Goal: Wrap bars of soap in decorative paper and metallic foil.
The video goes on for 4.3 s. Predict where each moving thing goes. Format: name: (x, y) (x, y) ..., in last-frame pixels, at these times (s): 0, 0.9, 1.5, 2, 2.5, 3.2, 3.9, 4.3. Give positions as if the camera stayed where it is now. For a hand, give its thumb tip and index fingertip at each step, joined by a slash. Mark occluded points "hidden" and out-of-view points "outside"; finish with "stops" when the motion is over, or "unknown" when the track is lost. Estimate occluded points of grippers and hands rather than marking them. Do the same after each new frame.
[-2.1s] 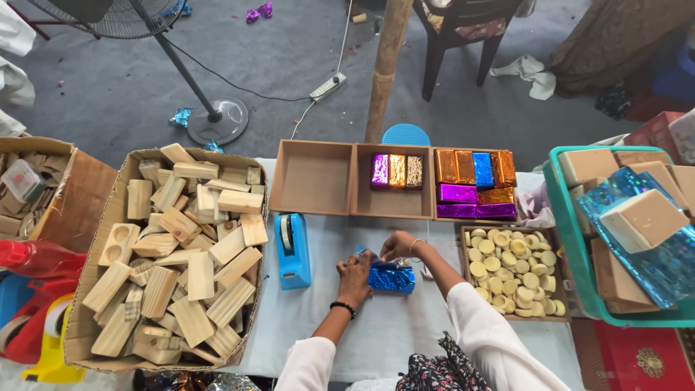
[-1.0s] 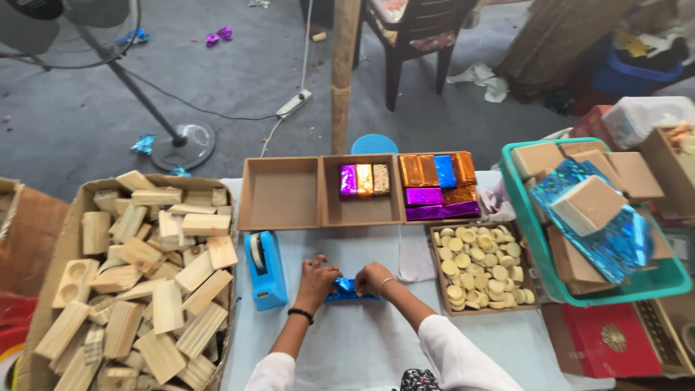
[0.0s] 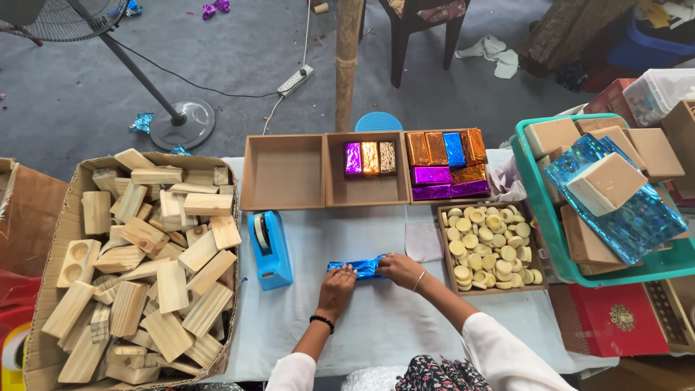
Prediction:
left hand: (352, 277)/(354, 269) (349, 283)/(350, 278) (352, 280)/(351, 277) (347, 280)/(345, 268) (348, 278)/(347, 275) (353, 283)/(362, 269) (343, 293)/(369, 281) (343, 297)/(365, 279)
right hand: (386, 274)/(376, 272) (357, 259)/(348, 254) (266, 274)/(270, 276) (323, 270)/(319, 273) (366, 254)/(362, 277) (368, 268)/(381, 287) (435, 296)/(423, 319) (441, 299)/(426, 318)

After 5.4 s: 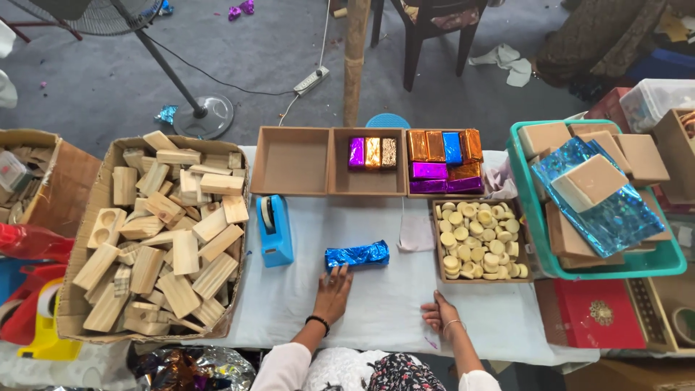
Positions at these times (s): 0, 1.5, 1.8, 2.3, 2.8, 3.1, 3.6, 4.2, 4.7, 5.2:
blue foil-wrapped bar: (357, 256) (360, 243) (354, 247) (354, 247) (354, 246) (352, 245) (351, 246) (352, 248) (369, 256) (365, 270)
left hand: (342, 290)/(350, 272) (348, 265)/(339, 231) (338, 276)/(327, 271) (336, 270)/(329, 270) (331, 271)/(330, 268) (329, 269)/(330, 265) (322, 267)/(327, 264) (336, 267)/(330, 265) (329, 277)/(327, 276) (368, 266)/(358, 259)
right hand: (436, 290)/(422, 307) (436, 287)/(422, 303) (396, 264)/(398, 267) (384, 247)/(386, 244) (382, 249)/(384, 248) (381, 249)/(382, 249) (379, 250)/(381, 250) (381, 252)/(382, 252) (398, 253)/(400, 250) (375, 273)/(375, 269)

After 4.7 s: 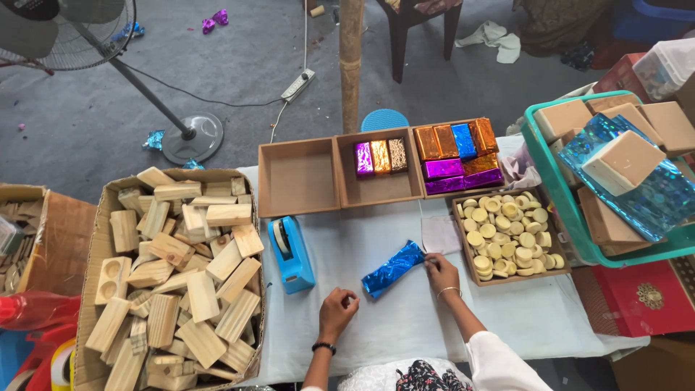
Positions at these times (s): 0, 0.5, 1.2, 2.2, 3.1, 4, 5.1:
blue foil-wrapped bar: (393, 269) (391, 284) (393, 287) (381, 264) (376, 268) (378, 265) (382, 263)
left hand: (357, 299)/(355, 298) (394, 280)/(382, 273) (392, 291)/(388, 274) (385, 272)/(376, 253) (370, 256)/(372, 255) (364, 244)/(354, 248) (387, 293)/(381, 265)
right hand: (424, 263)/(425, 259) (401, 286)/(400, 281) (399, 287)/(401, 265) (388, 274)/(389, 240) (379, 258)/(381, 252) (381, 255)/(384, 249) (385, 246)/(383, 241)

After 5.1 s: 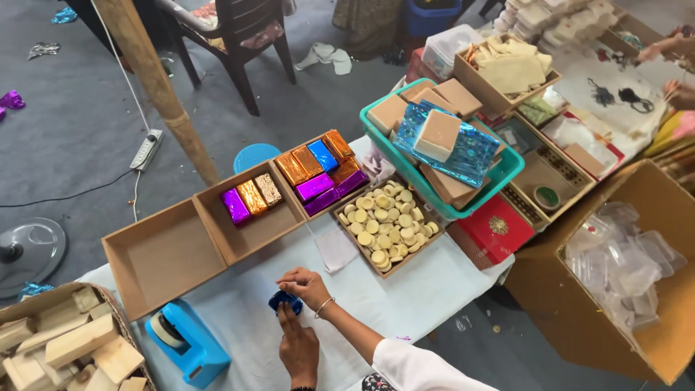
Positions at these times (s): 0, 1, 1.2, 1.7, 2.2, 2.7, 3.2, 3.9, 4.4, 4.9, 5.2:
left hand: (302, 329)/(284, 305) (281, 299)/(275, 289) (272, 299)/(267, 290) (264, 289)/(246, 283) (275, 295)/(264, 292) (272, 302)/(264, 292) (269, 302)/(271, 291) (280, 307)/(276, 298) (280, 308)/(277, 299) (286, 311)/(283, 300) (291, 316)/(282, 301)
right hand: (280, 286)/(277, 282) (295, 302)/(288, 290) (293, 306)/(282, 291) (304, 311)/(280, 293) (304, 312)/(285, 288) (281, 298)/(276, 286) (283, 299)/(278, 289) (279, 300)/(277, 292) (287, 302)/(283, 293) (292, 306)/(283, 302) (296, 308)/(285, 305)

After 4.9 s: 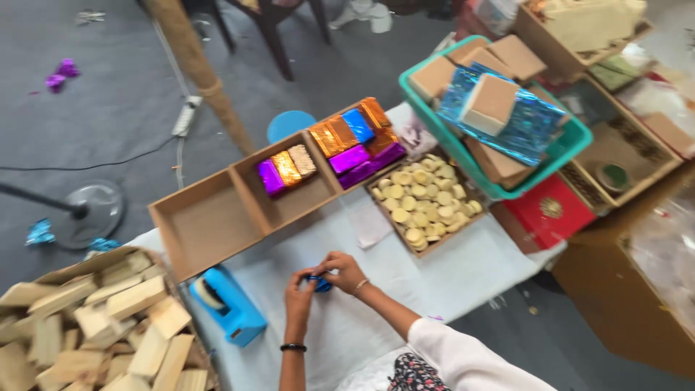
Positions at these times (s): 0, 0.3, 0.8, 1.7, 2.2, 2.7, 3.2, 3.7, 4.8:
right hand: (323, 277)/(315, 273) (327, 279)/(317, 276) (328, 278)/(311, 279) (239, 330)/(245, 326) (313, 248)/(310, 273) (316, 248)/(319, 279) (317, 242)/(327, 282) (343, 262)/(359, 299) (321, 275)/(321, 273)

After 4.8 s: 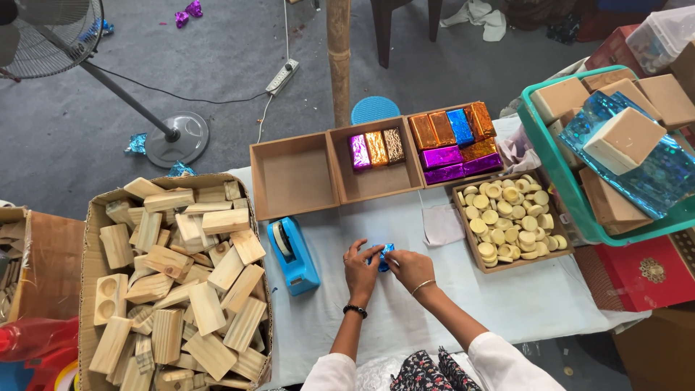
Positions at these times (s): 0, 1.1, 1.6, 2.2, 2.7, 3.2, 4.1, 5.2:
blue foil-wrapped bar: (383, 256) (383, 245) (375, 248) (375, 250) (385, 256) (392, 263) (390, 272) (386, 267)
left hand: (378, 253)/(381, 246) (386, 234)/(379, 225) (357, 224)/(352, 234) (350, 243)/(348, 237) (378, 260)/(390, 243) (399, 269)/(390, 248) (398, 279)/(384, 257) (398, 276)/(380, 254)
right hand: (388, 260)/(388, 259) (406, 291)/(408, 291) (412, 303)/(413, 302) (416, 304)/(415, 306) (413, 294)/(418, 287) (392, 270)/(403, 262) (404, 260)/(403, 255) (399, 270)/(401, 268)

